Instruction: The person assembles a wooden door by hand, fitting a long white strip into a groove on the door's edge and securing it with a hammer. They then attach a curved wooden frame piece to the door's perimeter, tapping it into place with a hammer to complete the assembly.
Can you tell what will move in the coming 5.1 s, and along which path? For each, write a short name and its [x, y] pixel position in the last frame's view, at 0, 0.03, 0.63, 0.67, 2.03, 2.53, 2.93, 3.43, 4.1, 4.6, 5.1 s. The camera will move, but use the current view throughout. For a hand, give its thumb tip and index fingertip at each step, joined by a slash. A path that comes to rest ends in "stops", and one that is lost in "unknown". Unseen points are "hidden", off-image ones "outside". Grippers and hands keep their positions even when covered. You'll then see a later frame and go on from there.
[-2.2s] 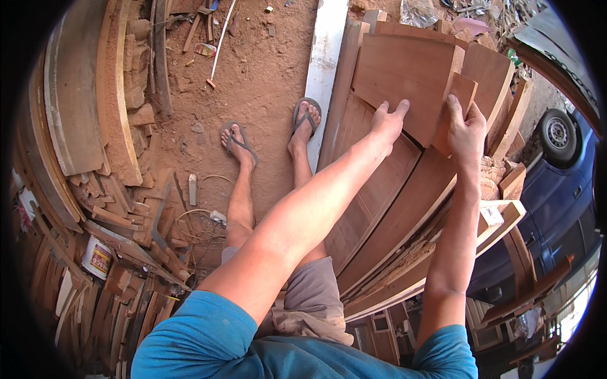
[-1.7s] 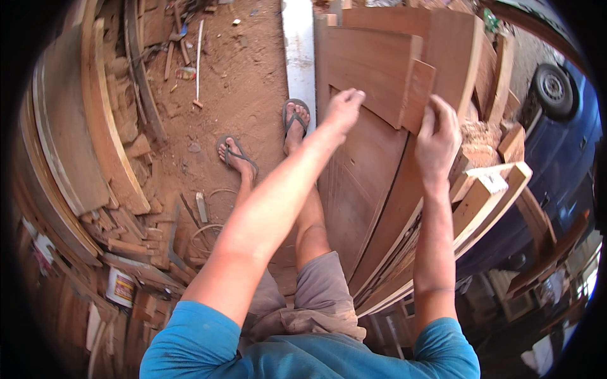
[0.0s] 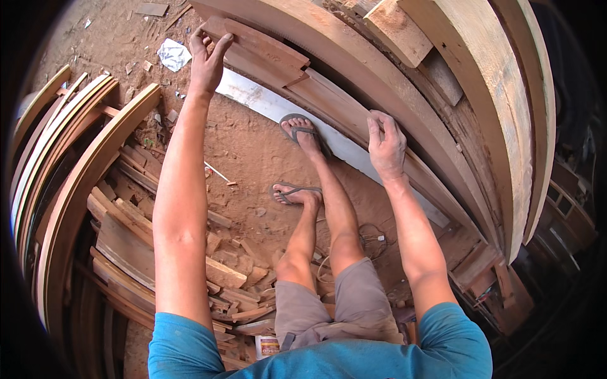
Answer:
wooden panel door: [346, 118] [346, 118] [338, 109] [339, 109] [350, 111] [342, 110] [367, 117] stops
left hand: [228, 37]/[210, 27] [228, 36]/[210, 27] [227, 40]/[209, 32] [226, 39]/[208, 32] [233, 33]/[211, 25] [233, 53]/[206, 46] [248, 238]/[250, 237] [227, 279]/[226, 271] [365, 294]/[354, 288] [422, 269]/[410, 259] [400, 290]/[394, 289]
right hand: [370, 122]/[375, 114] [370, 122]/[376, 113] [358, 120]/[361, 110] [358, 118]/[362, 108] [367, 133]/[372, 111] [362, 142]/[365, 122] [394, 207]/[398, 197] [421, 251]/[417, 251] [439, 266]/[436, 266] [413, 292]/[411, 294] [471, 284]/[470, 281]

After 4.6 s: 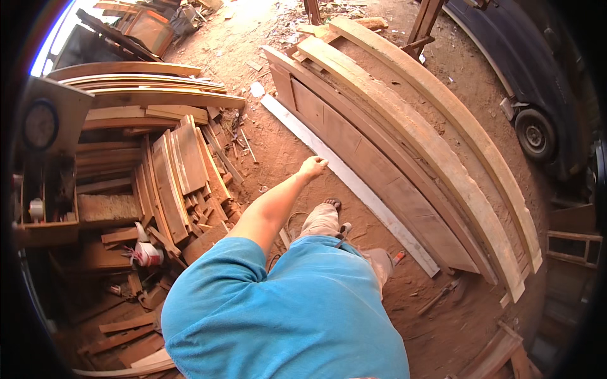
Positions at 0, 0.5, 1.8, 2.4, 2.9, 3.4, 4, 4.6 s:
wooden panel door: [365, 163] [365, 163] [365, 163] [365, 163] [365, 163] [365, 163] [438, 250] [437, 245]
short wooden rail with tenons: [473, 296] [473, 296] [461, 268] [462, 272] [464, 284] [481, 297] [479, 281] [475, 260]
left hand: [327, 164]/[324, 166] [340, 260]/[335, 259] [464, 251]/[465, 247] [468, 253]/[469, 249] stops
right hand: [372, 308]/[369, 309] [453, 309]/[451, 307] [455, 286]/[466, 284] [455, 284]/[460, 286] [461, 294]/[466, 294] [483, 312]/[483, 302] [472, 293]/[477, 288] [471, 274]/[472, 269]

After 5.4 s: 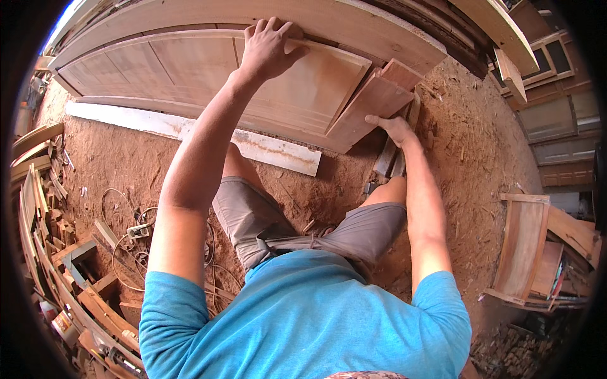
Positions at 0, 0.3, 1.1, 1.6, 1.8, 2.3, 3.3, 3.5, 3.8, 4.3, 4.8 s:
wooden panel door: [185, 76] [188, 80] [197, 82] [192, 81] stops
wooden-handled hatchet hammer: [370, 187] [370, 187] [391, 192] [402, 195] [425, 176] [360, 185] [355, 181] [370, 177] [372, 176] [369, 177] [356, 183]
left hand: [306, 49]/[297, 33] [303, 59]/[293, 41] [357, 90]/[357, 65] [368, 86]/[370, 63] [366, 87]/[363, 62] [366, 89]/[365, 65] [364, 86]/[364, 63] [364, 86]/[363, 65] [366, 86]/[366, 65] [366, 87]/[364, 70] [365, 84]/[363, 63]
right hand: [366, 120]/[373, 118] [359, 124]/[362, 115] [374, 220]/[379, 222] [405, 210]/[416, 203] [413, 180]/[416, 179] [353, 177]/[353, 183] [348, 179]/[348, 184] [360, 176]/[360, 177] [364, 175]/[365, 176] [359, 176]/[362, 178] [351, 175]/[351, 181]

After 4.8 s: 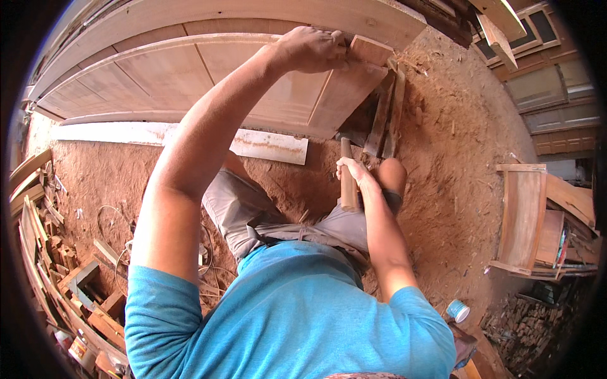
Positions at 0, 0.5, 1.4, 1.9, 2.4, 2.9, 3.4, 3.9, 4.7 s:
wooden panel door: [171, 81] [168, 80] [167, 73] [75, 66] stops
long white-faced wooden strip: [161, 134] [161, 134] [165, 131] [150, 142] [165, 142] [121, 103] hidden hidden hidden
wooden-handled hatchet hammer: [347, 166] [354, 158] [339, 162] [333, 163] stops
left hand: [343, 63]/[338, 42] [339, 64]/[339, 47] [338, 61]/[340, 43] [184, 112]/[175, 109] [148, 138]/[161, 123] [202, 142]/[233, 120] [145, 141]/[166, 118] [115, 75]/[150, 55] [99, 5]/outside
right hand: [341, 159]/[342, 165] [345, 155]/[346, 158] [298, 165]/[295, 131] [316, 182]/[309, 143] [367, 173]/[342, 157] [497, 191]/[494, 158] unknown

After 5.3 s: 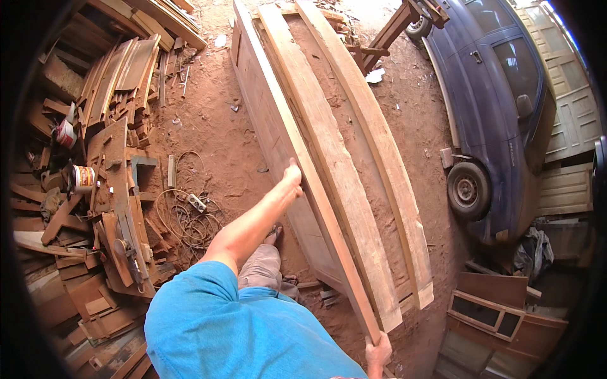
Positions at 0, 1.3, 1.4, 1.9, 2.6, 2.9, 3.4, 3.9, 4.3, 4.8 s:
long white-faced wooden strip: [300, 156] [313, 143] [312, 143] [313, 136] [329, 153] [331, 165] [324, 166] [317, 147] [316, 143] [308, 184]
left hand: [292, 159]/[306, 167] [306, 147]/[318, 157] [309, 152]/[321, 163] [304, 140]/[314, 149] [303, 123]/[314, 134] [310, 147]/[322, 159] [305, 147]/[322, 160] [292, 105]/[304, 120] [298, 121]/[306, 137] [308, 173]/[296, 177]
right hand: [368, 339]/[379, 334] [391, 327]/[402, 320] [392, 329]/[403, 322] [390, 326]/[403, 318] [402, 316]/[416, 305] [402, 333]/[415, 324] [394, 337]/[408, 331] [387, 304]/[404, 293] [385, 313]/[400, 306] [350, 299]/[360, 296]

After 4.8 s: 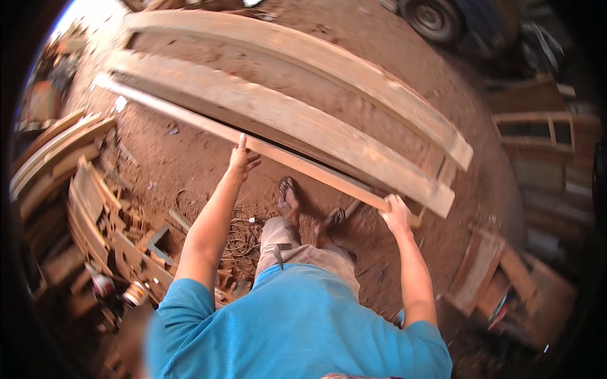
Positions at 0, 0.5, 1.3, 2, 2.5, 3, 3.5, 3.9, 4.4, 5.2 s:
long white-faced wooden strip: [251, 144] [277, 155] [316, 170] [341, 175] [334, 178] [342, 176] [325, 162] [319, 167] [326, 181] [322, 184]
short wooden rail with tenons: [365, 195] [365, 195] [365, 195] [371, 203] [366, 212] [364, 217] stops
wooden-handled hatchet hammer: [353, 208] [353, 208] [353, 208] hidden hidden hidden [360, 188] [371, 202] [399, 220] [393, 213]
left hand: [244, 135]/[245, 142] [258, 145]/[250, 144] [345, 187]/[348, 176] [356, 178]/[351, 166] [346, 180]/[345, 170] [354, 184]/[351, 164] [330, 163]/[323, 150] [331, 168]/[323, 160] [341, 184]/[341, 172] [341, 190]/[338, 173]
right hand: [381, 211]/[388, 201] [371, 206]/[377, 195] [382, 201]/[394, 200] [374, 191]/[384, 186] [372, 195]/[381, 191] [376, 224]/[379, 226] [342, 215]/[342, 217] [356, 224]/[357, 224] [385, 232]/[394, 232] [380, 248]/[393, 240]

